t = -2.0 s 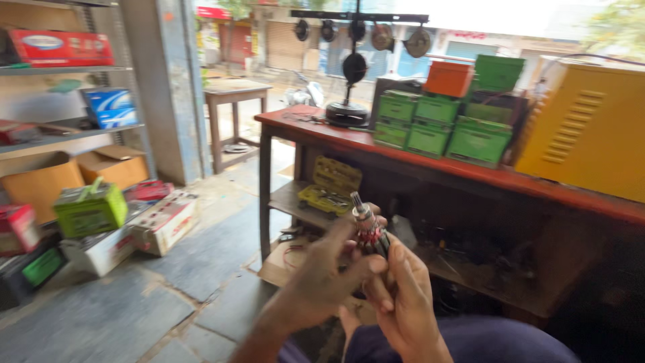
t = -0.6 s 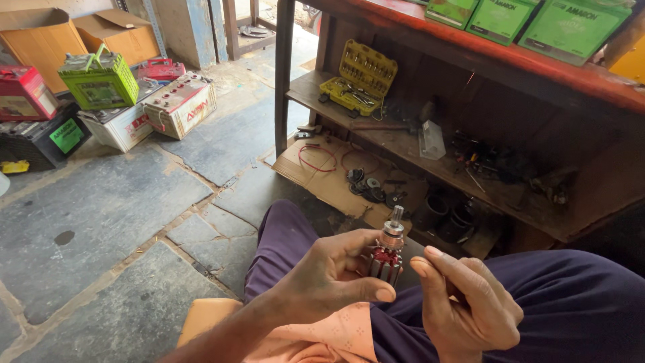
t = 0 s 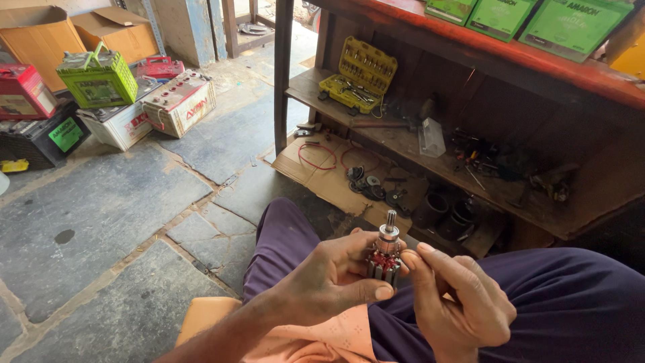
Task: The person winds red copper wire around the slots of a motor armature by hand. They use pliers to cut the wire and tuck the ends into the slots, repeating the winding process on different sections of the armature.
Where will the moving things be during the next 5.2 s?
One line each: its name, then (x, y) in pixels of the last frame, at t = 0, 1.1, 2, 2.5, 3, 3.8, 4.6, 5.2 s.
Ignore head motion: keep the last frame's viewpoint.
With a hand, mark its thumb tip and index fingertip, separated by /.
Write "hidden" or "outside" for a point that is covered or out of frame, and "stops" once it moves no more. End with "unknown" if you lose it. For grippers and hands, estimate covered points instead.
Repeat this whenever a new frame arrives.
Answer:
motor armature with red windings: (384, 258) (381, 266) (377, 270) (380, 271) (382, 271) (385, 269) (381, 266) (375, 252)
left hand: (389, 292)/(402, 246) (377, 297)/(404, 252) (358, 293)/(394, 245) (353, 291)/(402, 248) (356, 291)/(402, 248) (362, 293)/(400, 243) (358, 290)/(395, 242) (356, 275)/(389, 229)
right hand: (411, 249)/(430, 244) (410, 257)/(428, 248) (407, 262)/(426, 254) (413, 262)/(430, 255) (413, 263)/(432, 253) (416, 262)/(439, 251) (414, 262)/(433, 253) (415, 256)/(416, 242)

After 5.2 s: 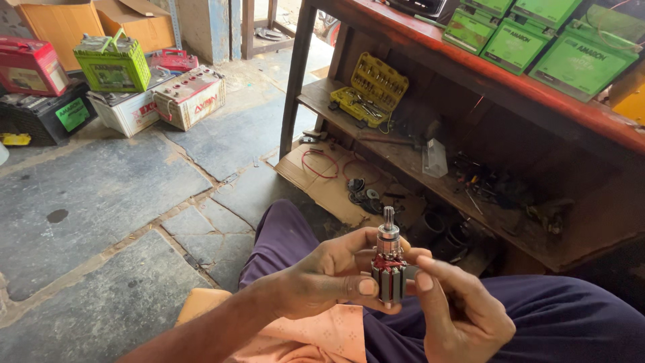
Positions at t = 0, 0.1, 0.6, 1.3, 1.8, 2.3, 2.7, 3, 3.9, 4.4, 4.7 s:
motor armature with red windings: (389, 263) (386, 263) (379, 251) (382, 245) (374, 231) (383, 244) (392, 251) (392, 256) (401, 268) (403, 277) (403, 280)
left hand: (371, 283)/(402, 242) (370, 282)/(399, 242) (363, 265)/(393, 228) (365, 251)/(393, 226) (376, 256)/(381, 212) (379, 276)/(385, 218) (385, 291)/(394, 228) (381, 290)/(398, 233) (383, 305)/(407, 246) (382, 311)/(413, 251) (383, 307)/(416, 251)
right hand: (425, 270)/(427, 258) (419, 275)/(423, 263) (404, 286)/(410, 267) (403, 296)/(410, 280) (399, 280)/(406, 272) (383, 298)/(389, 288) (397, 297)/(403, 281) (409, 290)/(418, 278) (423, 278)/(442, 266) (440, 272)/(456, 262) (438, 272)/(450, 262)

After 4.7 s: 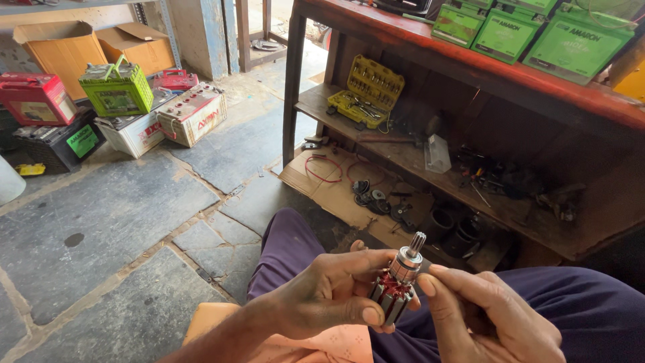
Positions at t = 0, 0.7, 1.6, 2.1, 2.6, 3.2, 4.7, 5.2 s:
motor armature with red windings: (397, 283) (383, 276) (388, 274) (382, 270) (374, 275) (251, 184) hidden (330, 266)
pliers with red handles: hidden hidden hidden hidden hidden hidden (508, 167) (499, 308)
thin red copper wire: hidden hidden hidden hidden hidden (396, 218) hidden (384, 288)
left hand: (376, 313)/(409, 253) (371, 289)/(395, 281) (386, 294)/(401, 274) (382, 290)/(396, 270) (376, 295)/(385, 267) (254, 198)/(257, 182) unknown
right hand: (432, 273)/(443, 262) (406, 285)/(414, 270) (415, 277)/(426, 269) (415, 281)/(430, 272) (409, 288)/(425, 276) (427, 231)/(428, 222) (535, 160)/(536, 183) (521, 274)/(505, 273)

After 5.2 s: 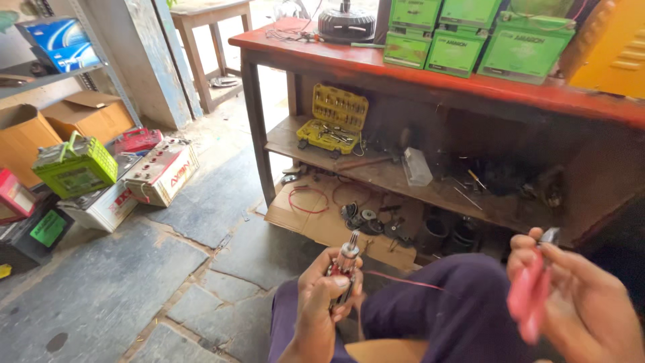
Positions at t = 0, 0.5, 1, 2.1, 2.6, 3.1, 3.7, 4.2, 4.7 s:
motor armature with red windings: (343, 267) (354, 266) (348, 246) (349, 251) (350, 252) (339, 265) (342, 263) (346, 254) (322, 224)
pliers with red handles: (533, 280) (366, 346) (387, 311) (384, 316) (375, 315) (377, 331) (373, 331) (363, 316) (405, 345)
thin red copper wire: (403, 281) (432, 293) (450, 282) (447, 284) (436, 294) (426, 295) (425, 300) (429, 295) (375, 262)
left hand: (339, 277)/(355, 261) (355, 279)/(361, 261) (350, 259)/(356, 239) (350, 263)/(359, 241) (345, 268)/(361, 244) (345, 277)/(352, 252) (345, 278)/(357, 253) (340, 264)/(355, 246) (320, 235)/(333, 215)
right hand: (553, 239)/(535, 241) (401, 334)/(396, 312) (405, 340)/(369, 329) (397, 310)/(374, 318) (371, 353)/(361, 345) (389, 342)/(368, 350) (377, 344)/(356, 360) (361, 327)/(341, 327) outside/(403, 352)

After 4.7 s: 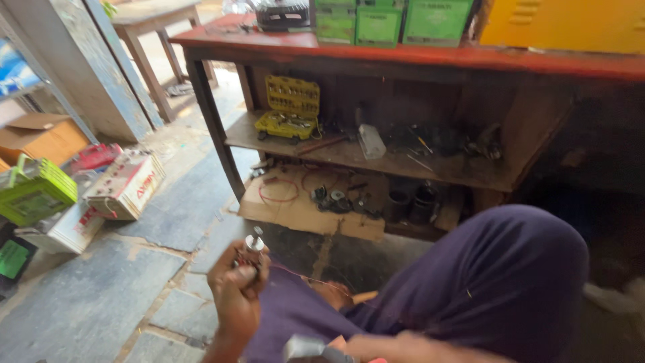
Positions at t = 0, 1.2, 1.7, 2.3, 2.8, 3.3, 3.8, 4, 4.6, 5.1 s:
motor armature with red windings: (249, 256) (336, 300) (326, 299) (279, 266) (265, 264) (257, 276) (258, 277) (258, 282) (253, 285) (268, 291)
pliers with red handles: (328, 353) hidden hidden hidden (417, 298) (321, 311) (361, 317) (333, 316) (339, 317) (339, 323)
thin red copper wire: (307, 279) hidden (350, 321) (334, 269) (325, 272) (316, 278) (306, 286) (335, 288) hidden hidden
left hand: (248, 267)/(259, 244) (332, 319)/(347, 295) (324, 315)/(333, 289) (285, 279)/(287, 258) (270, 279)/(273, 254) (262, 289)/(264, 263) (263, 292)/(263, 266) (262, 295)/(264, 268) (257, 293)/(260, 267) (269, 297)/(270, 275)
right hand: outside/(329, 360) (364, 327)/(356, 296) (371, 333)/(366, 309) (335, 332)/(328, 292) (336, 304)/(332, 243) (329, 318)/(324, 273) (351, 311)/(351, 277) (344, 320)/(341, 283) (340, 346)/(326, 312) (346, 347)/(334, 333)

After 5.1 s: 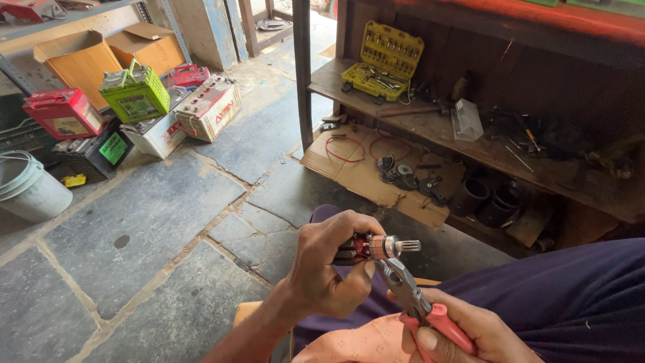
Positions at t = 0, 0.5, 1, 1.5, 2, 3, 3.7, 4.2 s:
motor armature with red windings: (367, 248) (365, 249) (363, 245) (370, 230) (378, 229) (364, 217) (377, 227) (385, 235)
pliers with red handles: (416, 306) (409, 306) (404, 302) (394, 284) (394, 281) (390, 267) (438, 257) (457, 267)
thin red copper wire: hidden hidden hidden (491, 324) (489, 313) (489, 337) (501, 334) (530, 331)
left hand: (365, 255)/(374, 233) (362, 257)/(374, 235) (359, 254)/(368, 231) (379, 240)/(376, 216) (381, 238)/(376, 213) (372, 228)/(367, 204) (378, 240)/(382, 219) (382, 251)/(388, 230)
right hand: (422, 333)/(404, 312) (402, 327)/(385, 301) (403, 325)/(384, 313) (386, 311)/(374, 292) (382, 308)/(377, 274) (375, 286)/(370, 288) (393, 261)/(418, 245) (409, 259)/(435, 245)

